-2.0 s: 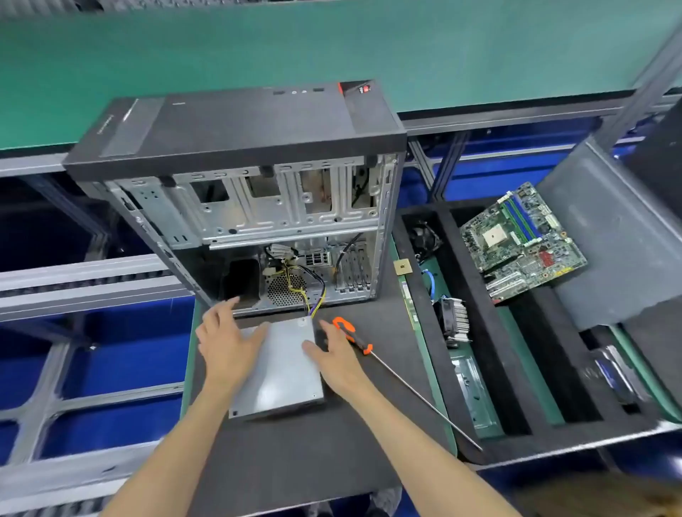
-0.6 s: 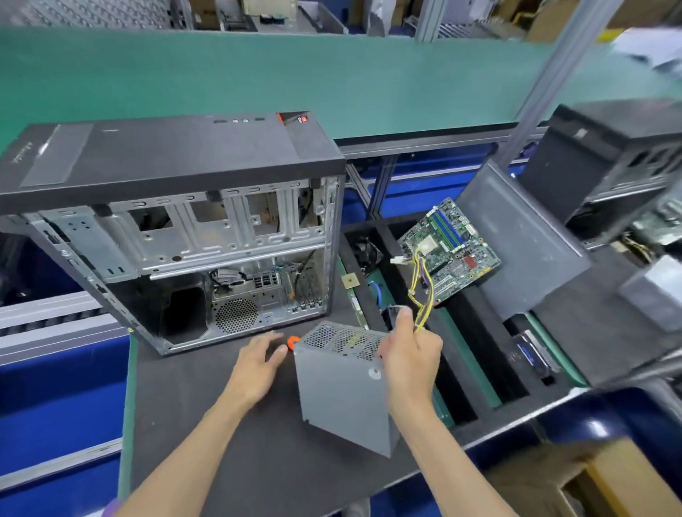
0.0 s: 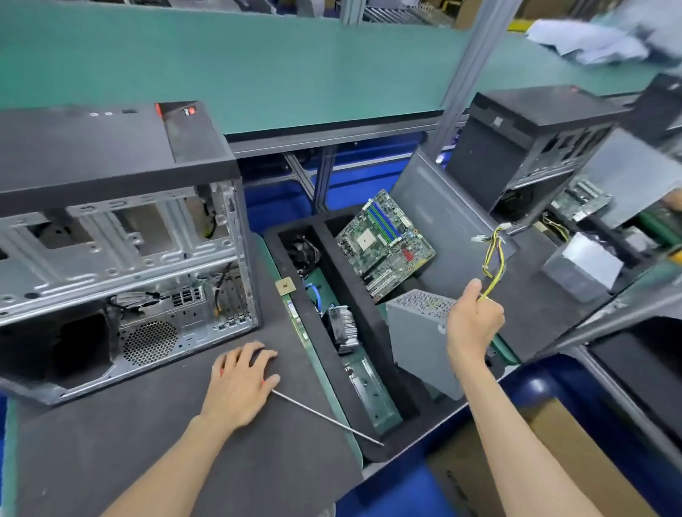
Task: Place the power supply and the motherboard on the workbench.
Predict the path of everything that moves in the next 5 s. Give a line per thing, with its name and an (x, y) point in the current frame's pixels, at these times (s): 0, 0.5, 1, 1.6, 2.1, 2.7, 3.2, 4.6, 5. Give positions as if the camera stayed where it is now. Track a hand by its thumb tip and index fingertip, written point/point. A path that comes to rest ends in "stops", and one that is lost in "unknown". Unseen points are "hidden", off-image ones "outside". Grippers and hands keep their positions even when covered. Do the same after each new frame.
gray power supply with yellow cables: (428, 339) (436, 319) (425, 334) (426, 344) stops
green motherboard: (385, 245) (385, 245) (385, 245) (385, 245) (385, 245) (383, 241) (397, 221) (251, 448) (178, 485)
left hand: (275, 373)/(273, 354) (275, 374)/(272, 357) (276, 368)/(271, 356) (277, 367)/(269, 358) (328, 316)/(333, 306) (339, 308)/(339, 298) (325, 308)/(326, 300) (196, 381)/(203, 387) (94, 437)/(105, 440)
right hand: (478, 280)/(461, 318) (484, 270)/(471, 300) (455, 332)/(447, 346) (453, 343)/(476, 333) (409, 266)/(416, 245) (392, 237)/(413, 235) (405, 217)/(428, 212) (268, 387)/(270, 347) (201, 399)/(212, 362)

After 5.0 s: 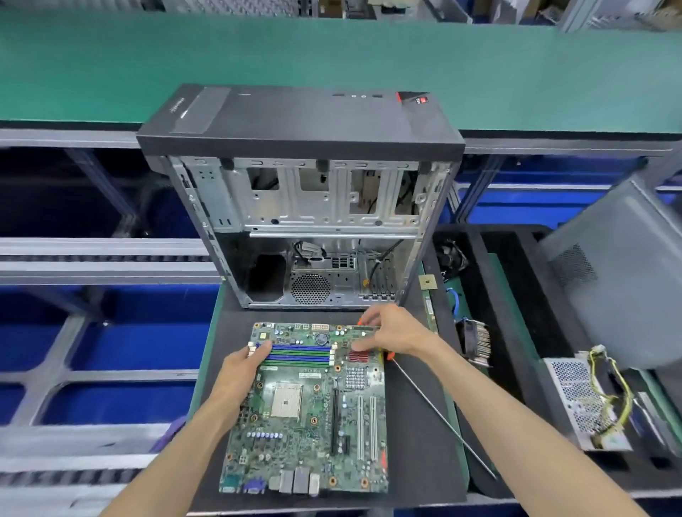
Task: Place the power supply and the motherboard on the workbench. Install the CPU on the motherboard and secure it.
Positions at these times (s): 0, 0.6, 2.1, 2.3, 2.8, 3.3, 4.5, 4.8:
green motherboard: (309, 406) (293, 394) (315, 400) stops
long orange-handled screwdriver: (428, 401) (368, 332) (415, 393) stops
square CPU chip: (427, 281) (427, 281) (427, 281) (427, 281) (427, 281) (427, 280) (365, 338) (332, 350)
left hand: (269, 339)/(270, 346) (251, 333)/(241, 339) (263, 339)/(255, 349) (267, 338)/(258, 351) (286, 325)/(274, 329) (330, 332)/(332, 329) (349, 344)/(352, 326) (332, 368)/(335, 335)
right hand: (348, 345)/(359, 321) (369, 341)/(376, 328) (370, 354)/(379, 346) (371, 354)/(382, 345) (402, 325)/(403, 322) (442, 289)/(434, 264) (365, 345)/(362, 333) (332, 350)/(319, 350)

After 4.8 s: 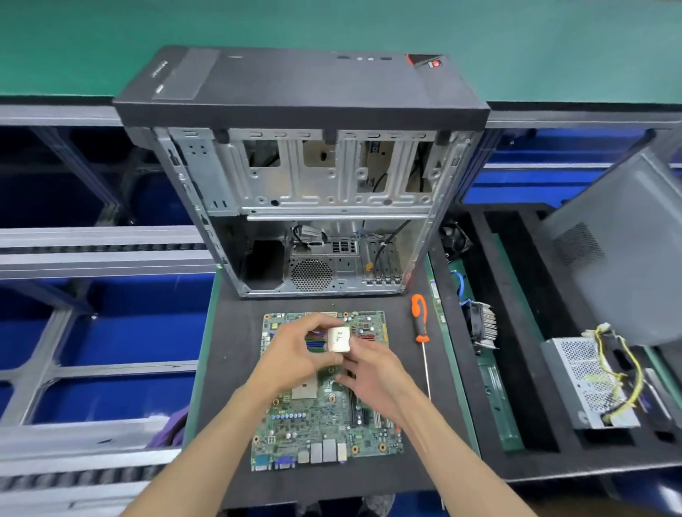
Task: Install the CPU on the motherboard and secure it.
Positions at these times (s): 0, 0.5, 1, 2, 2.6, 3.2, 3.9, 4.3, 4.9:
square CPU chip: (339, 339) (319, 349) (314, 356) (299, 377) (303, 383) stops
left hand: (341, 358)/(343, 323) (323, 364)/(327, 332) (313, 366)/(318, 341) (302, 389)/(305, 361) (306, 394)/(309, 368) (311, 398)/(310, 366) (311, 399)/(308, 367) (312, 378)/(308, 364) (309, 379)/(308, 363)
right hand: (341, 339)/(326, 339) (330, 341)/(318, 343) (317, 363)/(317, 364) (314, 402)/(321, 368) (320, 351)/(326, 357) (320, 352)/(326, 356) (319, 352)/(326, 356) (320, 362)/(319, 358) (309, 386)/(327, 377)

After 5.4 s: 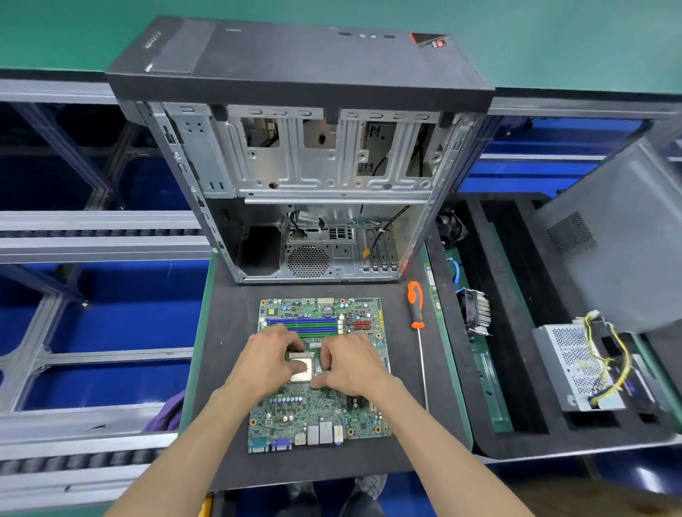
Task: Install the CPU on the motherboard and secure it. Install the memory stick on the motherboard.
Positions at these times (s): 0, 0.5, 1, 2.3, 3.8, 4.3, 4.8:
green memory stick: (433, 290) (433, 290) (433, 290) (435, 286) (308, 295) (281, 316) (280, 316)
left hand: (307, 364)/(304, 348) (306, 365)/(304, 349) (307, 365)/(310, 350) (334, 325)/(343, 321) (293, 321)/(292, 317) (256, 314)/(268, 313) (254, 313)/(268, 315)
right hand: (306, 381)/(326, 363) (308, 379)/(325, 359) (310, 377)/(326, 359) (444, 304)/(436, 267) (302, 294)/(304, 300) (302, 319)/(293, 313) (303, 318)/(296, 316)

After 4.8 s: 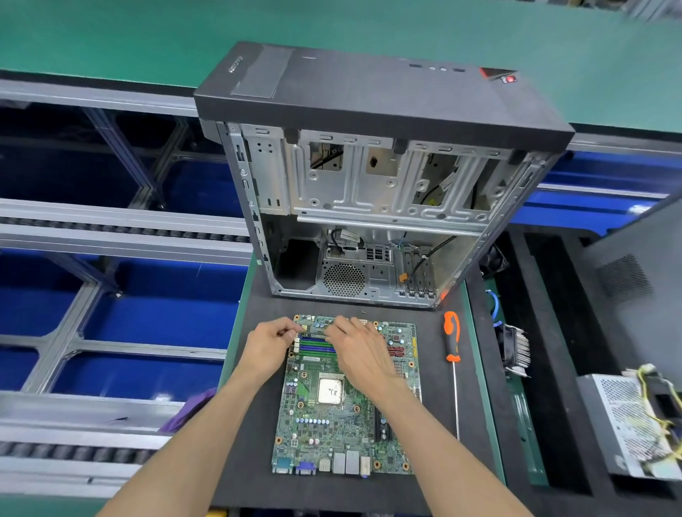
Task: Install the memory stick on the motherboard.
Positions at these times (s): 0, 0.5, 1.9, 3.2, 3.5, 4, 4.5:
green memory stick: (315, 334) (315, 334) (338, 338) (335, 340) (335, 341) (351, 341) (351, 341)
left hand: (289, 328)/(302, 331) (291, 329)/(305, 331) (307, 335)/(312, 332) (313, 331)/(291, 336) (314, 331)/(296, 339) (315, 329)/(303, 332) (349, 332)/(348, 343)
right hand: (337, 338)/(331, 336) (341, 340)/(330, 336) (377, 336)/(372, 341) (362, 335)/(377, 346) (362, 333)/(381, 338) (370, 335)/(381, 353) (377, 349)/(379, 345)

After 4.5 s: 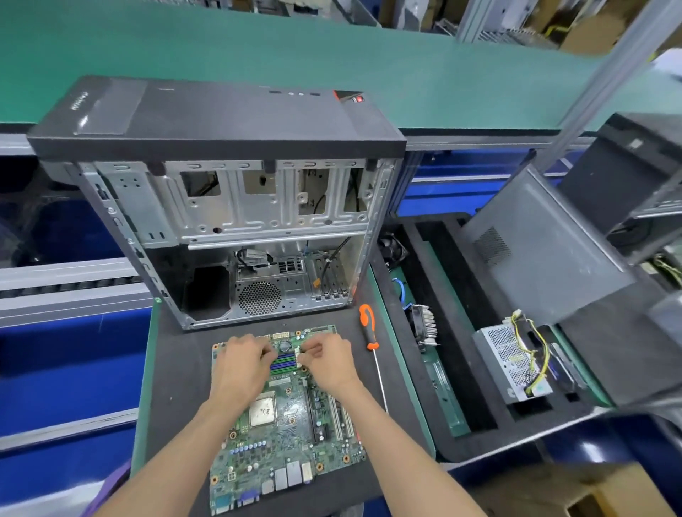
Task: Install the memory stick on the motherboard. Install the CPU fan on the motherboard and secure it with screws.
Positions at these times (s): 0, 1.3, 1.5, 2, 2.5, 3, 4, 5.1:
black CPU fan with heatsink: (422, 325) (422, 312) (436, 299) (370, 308) (284, 343) (266, 384) (276, 386) (261, 393)
left hand: (270, 348)/(270, 360) (275, 348)/(283, 353) (275, 349)/(282, 354) (292, 334)/(292, 344) (265, 337)/(264, 331) (253, 354)/(255, 352) (213, 391)/(215, 387) (210, 403)/(212, 397)
right hand: (300, 357)/(302, 352) (410, 322)/(436, 317) (421, 304)/(450, 303) (368, 307)/(366, 313) (275, 357)/(283, 348) (250, 418)/(251, 353) (256, 423)/(266, 363) (247, 432)/(255, 369)

